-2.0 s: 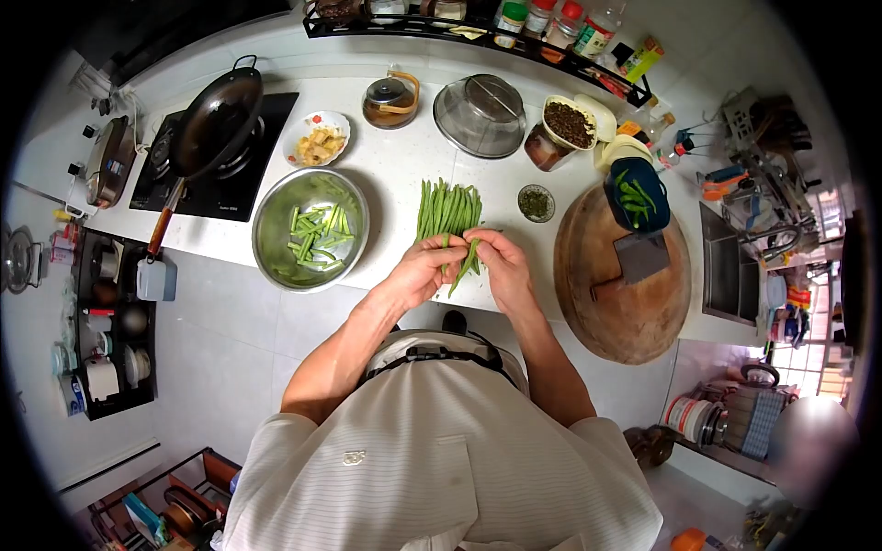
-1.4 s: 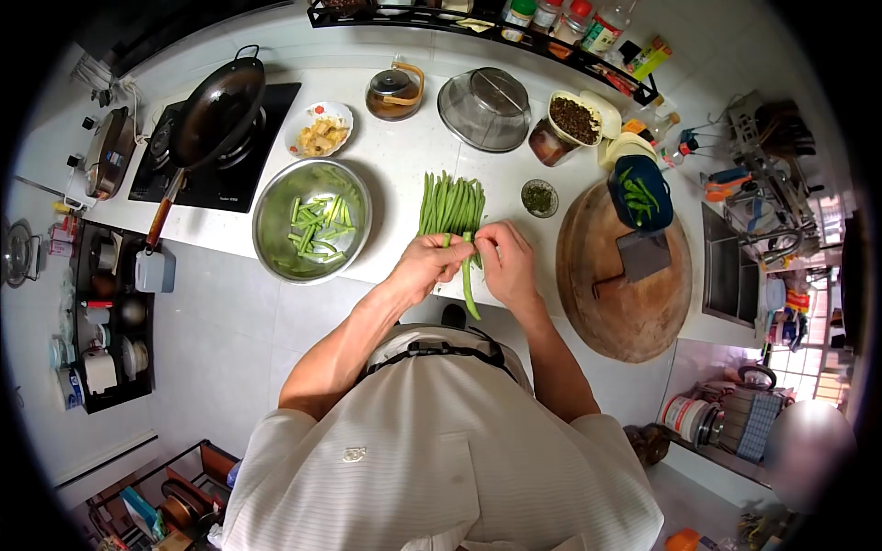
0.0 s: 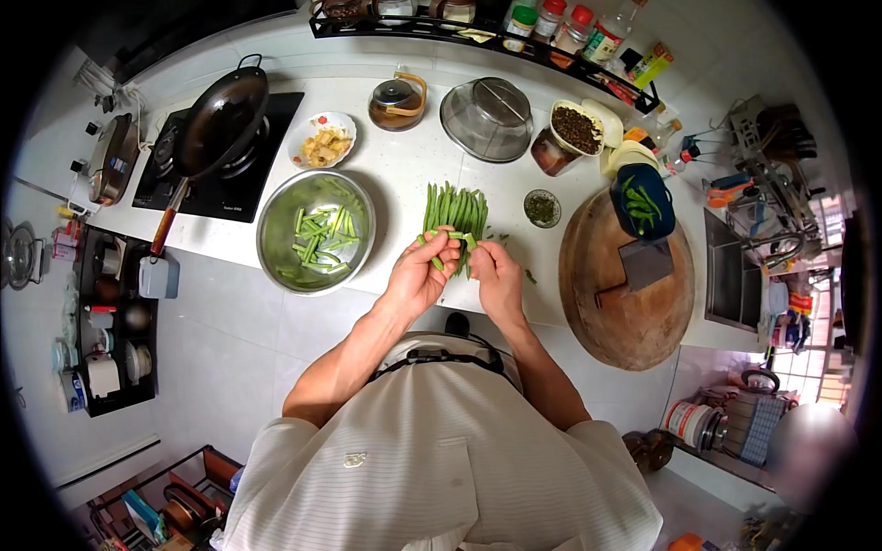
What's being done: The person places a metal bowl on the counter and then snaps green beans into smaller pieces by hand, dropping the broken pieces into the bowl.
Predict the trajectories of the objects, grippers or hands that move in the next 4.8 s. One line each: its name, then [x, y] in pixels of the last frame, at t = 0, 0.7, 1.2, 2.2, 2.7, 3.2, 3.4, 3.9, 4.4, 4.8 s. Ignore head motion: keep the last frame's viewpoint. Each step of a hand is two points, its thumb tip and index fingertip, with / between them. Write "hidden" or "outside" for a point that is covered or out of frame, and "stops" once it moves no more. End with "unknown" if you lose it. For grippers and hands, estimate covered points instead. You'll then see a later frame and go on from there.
green bean: [452, 240] [446, 238] [450, 254] [491, 252] [479, 244] [479, 260] [452, 252] hidden hidden hidden
left hand: [439, 232]/[447, 230] [430, 231]/[442, 226] [448, 247]/[458, 248] [494, 255]/[493, 262] [485, 248]/[482, 252] [481, 270]/[476, 268] [456, 262]/[456, 262] [339, 236]/[323, 216] [407, 264]/[403, 247] [430, 278]/[430, 266]
right hand: [476, 251]/[472, 250] [465, 241]/[461, 244] [464, 256]/[468, 256] [501, 244]/[479, 239] [497, 272]/[496, 273] [495, 278]/[498, 279] [528, 253]/[524, 255] [476, 264]/[483, 265] [471, 247]/[478, 252] [476, 242]/[477, 248]

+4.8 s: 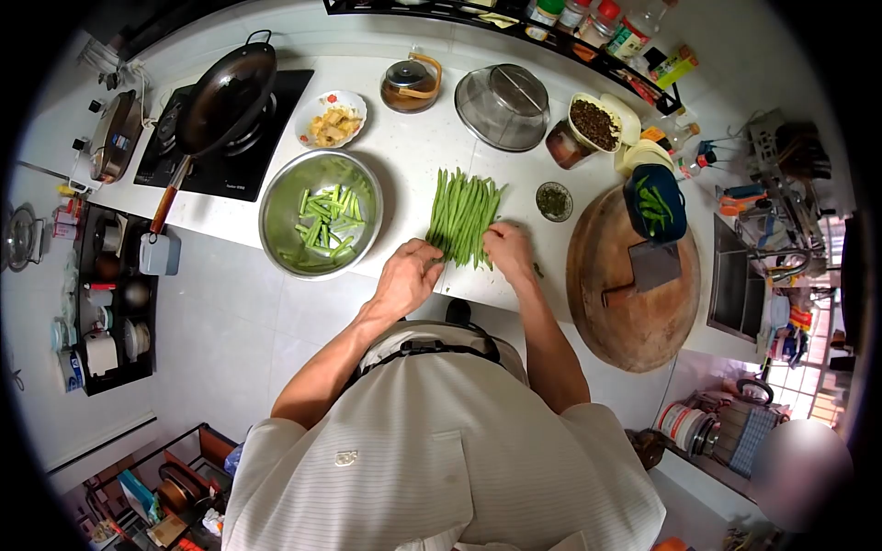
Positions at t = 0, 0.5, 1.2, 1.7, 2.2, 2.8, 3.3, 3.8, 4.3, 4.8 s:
green bean: [491, 234] [452, 243] [446, 215] [461, 216] [486, 232] [492, 233] [479, 235] [485, 242] [488, 251] [491, 254]
left hand: [438, 268]/[438, 255] [452, 219]/[453, 222] [454, 223]/[457, 225] [479, 246]/[477, 249] [484, 260]/[489, 256] [496, 275]/[498, 271] [481, 235]/[484, 241] [464, 233]/[476, 234] [487, 252]/[497, 255] [495, 268]/[494, 273]
right hand: [486, 233]/[486, 238] [457, 256]/[459, 267] [475, 261]/[472, 268] [488, 265]/[492, 267] [501, 268]/[506, 271] [495, 252]/[492, 255] [494, 255]/[497, 254] [508, 253]/[505, 251] [512, 253]/[503, 254] [499, 258]/[500, 251]

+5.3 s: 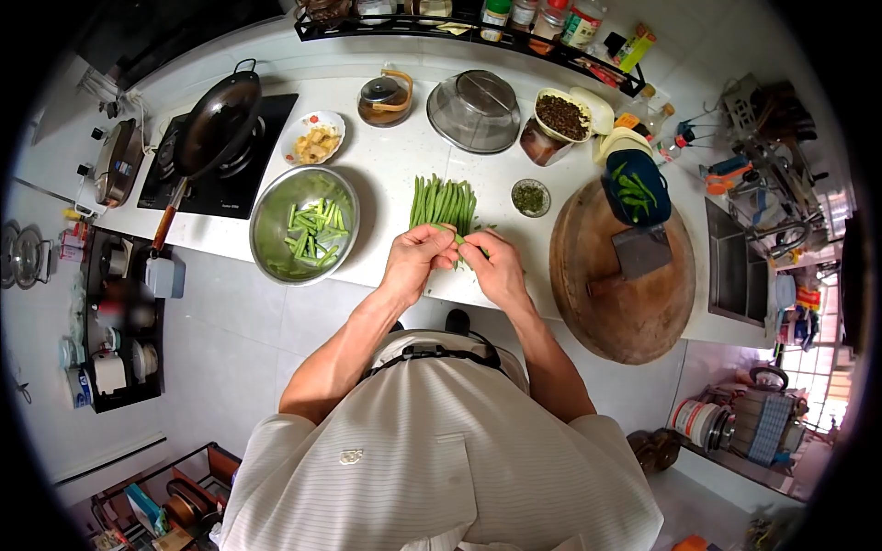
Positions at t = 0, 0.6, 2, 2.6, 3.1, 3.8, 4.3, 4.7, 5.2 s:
green bean: [456, 237] [455, 236] [441, 277] [305, 242] hidden hidden hidden hidden hidden
green bean: hidden hidden hidden hidden hidden hidden [454, 219] [423, 218] [409, 197]
left hand: [447, 234]/[453, 234] [457, 247]/[463, 245] [444, 255]/[459, 263] [291, 219]/[309, 221] [325, 237]/[316, 224] [391, 269]/[390, 261] [414, 267]/[413, 260] [421, 228]/[423, 226] [413, 216]/[419, 209]
right hand: [462, 248]/[464, 243] [479, 233]/[473, 227] [480, 248]/[480, 249] [463, 235]/[459, 228] [437, 243]/[446, 244] [442, 248]/[449, 254] [445, 244]/[444, 252] [428, 262]/[435, 261] [440, 246]/[439, 238]

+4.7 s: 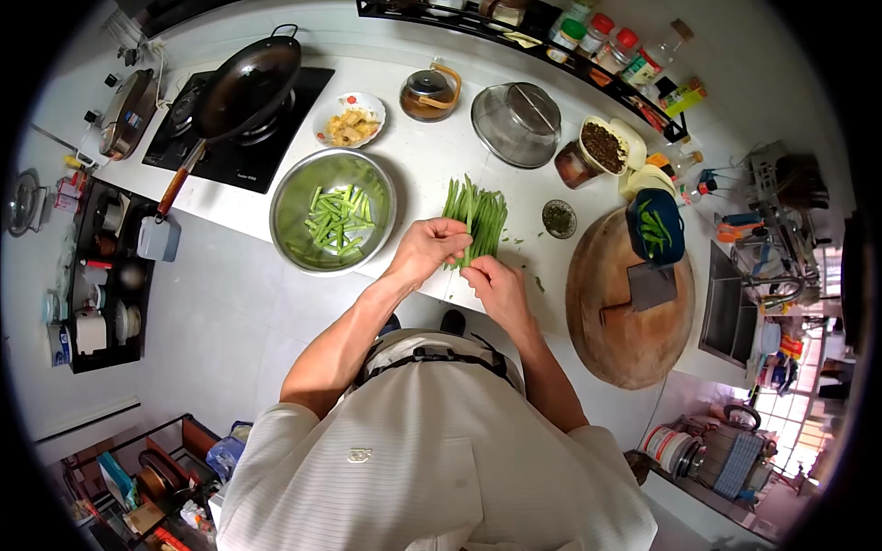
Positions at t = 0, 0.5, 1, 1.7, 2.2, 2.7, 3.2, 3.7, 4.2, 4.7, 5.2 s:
green bean: [469, 227] [461, 206] [464, 213] [476, 232] [481, 238] [471, 242] [465, 244] [485, 268] [494, 273] [475, 256] [401, 244]
left hand: [467, 238]/[466, 235] [463, 226]/[470, 219] [470, 230]/[473, 229] [472, 249]/[474, 247] [486, 262]/[487, 261] [480, 246]/[482, 247] [463, 242]/[473, 240] [477, 280]/[483, 267] [485, 255]/[489, 256] [468, 238]/[475, 242] [388, 229]/[400, 237]
right hand: [467, 272]/[473, 272] [486, 259]/[485, 251] [487, 265]/[491, 265] [490, 272]/[490, 271] [494, 262]/[495, 251] [489, 265]/[491, 263] [535, 244]/[530, 239] [506, 264]/[505, 258] [503, 261]/[502, 257] [520, 256]/[518, 244] [465, 263]/[464, 251]

